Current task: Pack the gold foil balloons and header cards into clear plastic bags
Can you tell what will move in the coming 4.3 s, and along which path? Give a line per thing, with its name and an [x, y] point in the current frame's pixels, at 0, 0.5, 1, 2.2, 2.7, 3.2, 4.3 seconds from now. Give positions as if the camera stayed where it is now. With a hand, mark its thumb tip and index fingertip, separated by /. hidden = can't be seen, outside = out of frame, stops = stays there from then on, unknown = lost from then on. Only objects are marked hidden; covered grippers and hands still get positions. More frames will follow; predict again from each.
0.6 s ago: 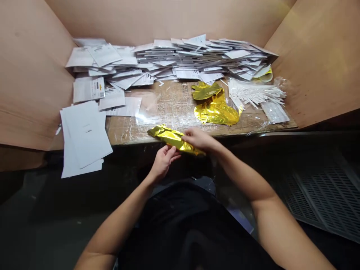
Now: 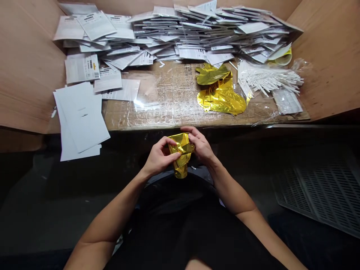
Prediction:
gold foil balloon: [181, 153] [180, 162] [179, 154] hidden hidden hidden hidden
white printed header card: [83, 116] [83, 116] [83, 117] [188, 160] [186, 138] [177, 141] [184, 141]
left hand: [179, 152]/[175, 146] [174, 156]/[176, 158] [88, 115]/[66, 114] [177, 140]/[172, 146] [183, 129]/[178, 124] [177, 130]/[172, 126] [178, 125]/[173, 118]
right hand: [185, 139]/[182, 137] [190, 154]/[186, 154] [181, 149]/[183, 152] [181, 146]/[185, 148] [198, 129]/[197, 132] [261, 96]/[265, 95] [190, 139]/[184, 139]

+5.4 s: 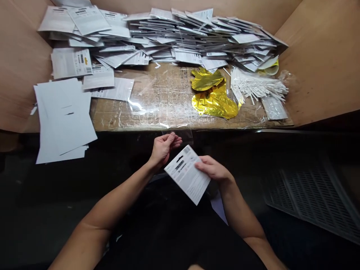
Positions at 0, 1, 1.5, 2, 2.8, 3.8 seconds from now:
white printed header card: [188, 174] [181, 159] [181, 158] [185, 139] [182, 108] [172, 110]
clear plastic bag: [178, 136] [177, 136] [175, 147] [184, 137] [182, 110] [172, 114]
left hand: [176, 132]/[177, 138] [175, 144]/[171, 144] [180, 140]/[180, 136] unknown
right hand: [195, 159]/[189, 162] [190, 154]/[192, 141] [187, 149]/[189, 136] [188, 150]/[189, 148] [190, 129]/[188, 136] [198, 156]/[196, 139]

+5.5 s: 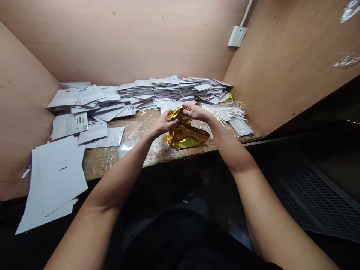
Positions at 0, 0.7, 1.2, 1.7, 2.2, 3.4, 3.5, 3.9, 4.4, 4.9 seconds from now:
gold foil balloon: [184, 131] [180, 128] [173, 121] [174, 141] [175, 149] [173, 190] [173, 189] [169, 187] [154, 180] [159, 188]
left hand: [179, 120]/[178, 117] [174, 107]/[162, 101] [163, 126]/[164, 128] [171, 151]/[170, 142] [172, 160]/[178, 157] [169, 187]/[167, 181] [171, 188]/[165, 177] [168, 187]/[166, 184] [147, 178]/[152, 176] [67, 167]/[40, 174]
right hand: [182, 113]/[183, 112] [185, 104]/[187, 97] [188, 121]/[185, 123] [185, 141]/[184, 144] [183, 160]/[181, 156] [175, 175]/[176, 180] [177, 172]/[176, 175] [172, 182]/[172, 182] [158, 182]/[161, 185] [156, 184]/[162, 188]

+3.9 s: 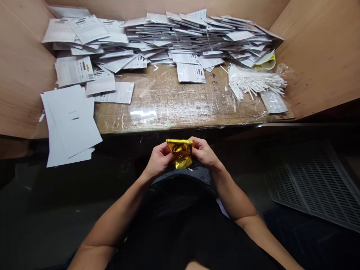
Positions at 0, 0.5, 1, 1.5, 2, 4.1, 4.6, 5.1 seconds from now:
gold foil balloon: [181, 152] [165, 143] [167, 152] [164, 148] [160, 154] hidden hidden hidden
white printed header card: [74, 121] [74, 121] [76, 119] [78, 118] [78, 118] [175, 132] [177, 134] [180, 142]
white plastic straw: hidden hidden hidden hidden hidden [253, 94] [194, 127] hidden
left hand: [180, 152]/[177, 149] [160, 140]/[164, 140] [77, 116]/[51, 118] [60, 115]/[54, 119] [75, 115]/[50, 117] [175, 124]/[172, 122] [175, 126]/[173, 124] [178, 136]/[175, 132]
right hand: [185, 148]/[184, 148] [170, 145]/[173, 149] [168, 147]/[173, 152] [165, 144]/[167, 148] [162, 151]/[165, 154] [252, 94]/[255, 95] [201, 133]/[208, 142] [191, 134]/[193, 137]

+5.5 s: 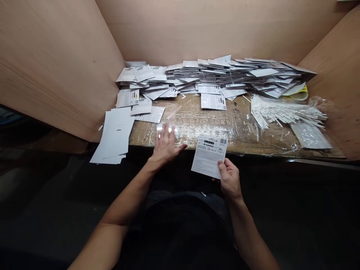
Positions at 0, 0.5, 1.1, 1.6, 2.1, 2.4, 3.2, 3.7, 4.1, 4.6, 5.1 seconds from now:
white printed header card: [209, 156] [197, 151] [196, 188] [198, 176] [198, 175] [196, 175] [198, 163] [201, 166] [201, 163] [203, 156] [204, 147]
clear plastic bag: [167, 127] [178, 150] [190, 152] [192, 159] [192, 149] [192, 159] [198, 161] [201, 167] [200, 163] [202, 155] [203, 146]
left hand: [188, 148]/[181, 134] [173, 165]/[173, 154] [191, 153]/[190, 155] [192, 163]/[190, 159] [191, 161]/[188, 159] [190, 159]/[191, 157] [200, 161]/[201, 160] [189, 151]/[189, 153] [195, 159]/[191, 155] [203, 157]/[199, 151] [204, 165]/[207, 149]
right hand: [217, 160]/[214, 161] [204, 152]/[203, 154] [206, 180]/[205, 186] [208, 175]/[205, 177] [208, 175]/[205, 173] [207, 174]/[203, 172] [205, 173]/[207, 173] [208, 174]/[205, 181] [208, 171]/[207, 172] [210, 165]/[206, 172] [208, 157]/[206, 163]

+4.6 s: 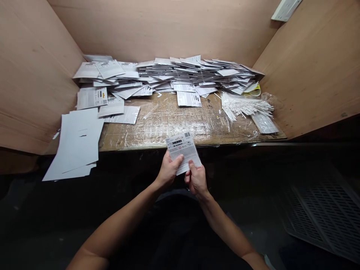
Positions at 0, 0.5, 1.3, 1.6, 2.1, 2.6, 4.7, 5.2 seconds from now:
white printed header card: [183, 151] [184, 143] [178, 121] [177, 122] [181, 130] [182, 129] hidden hidden
clear plastic bag: [183, 151] [184, 143] [178, 123] [177, 123] [181, 131] [182, 129] hidden hidden
left hand: [183, 153]/[180, 148] [186, 160]/[187, 145] [177, 131]/[181, 129] [176, 132]/[181, 130] [177, 139]/[178, 139] [179, 135]/[182, 137] [100, 196]/[94, 193] [130, 178]/[127, 180]
right hand: [190, 159]/[189, 167] [188, 152]/[187, 159] [182, 139]/[178, 141] [180, 130]/[180, 135] [186, 142]/[186, 144] [192, 134]/[194, 131] [225, 184]/[228, 190] [245, 176]/[243, 175]

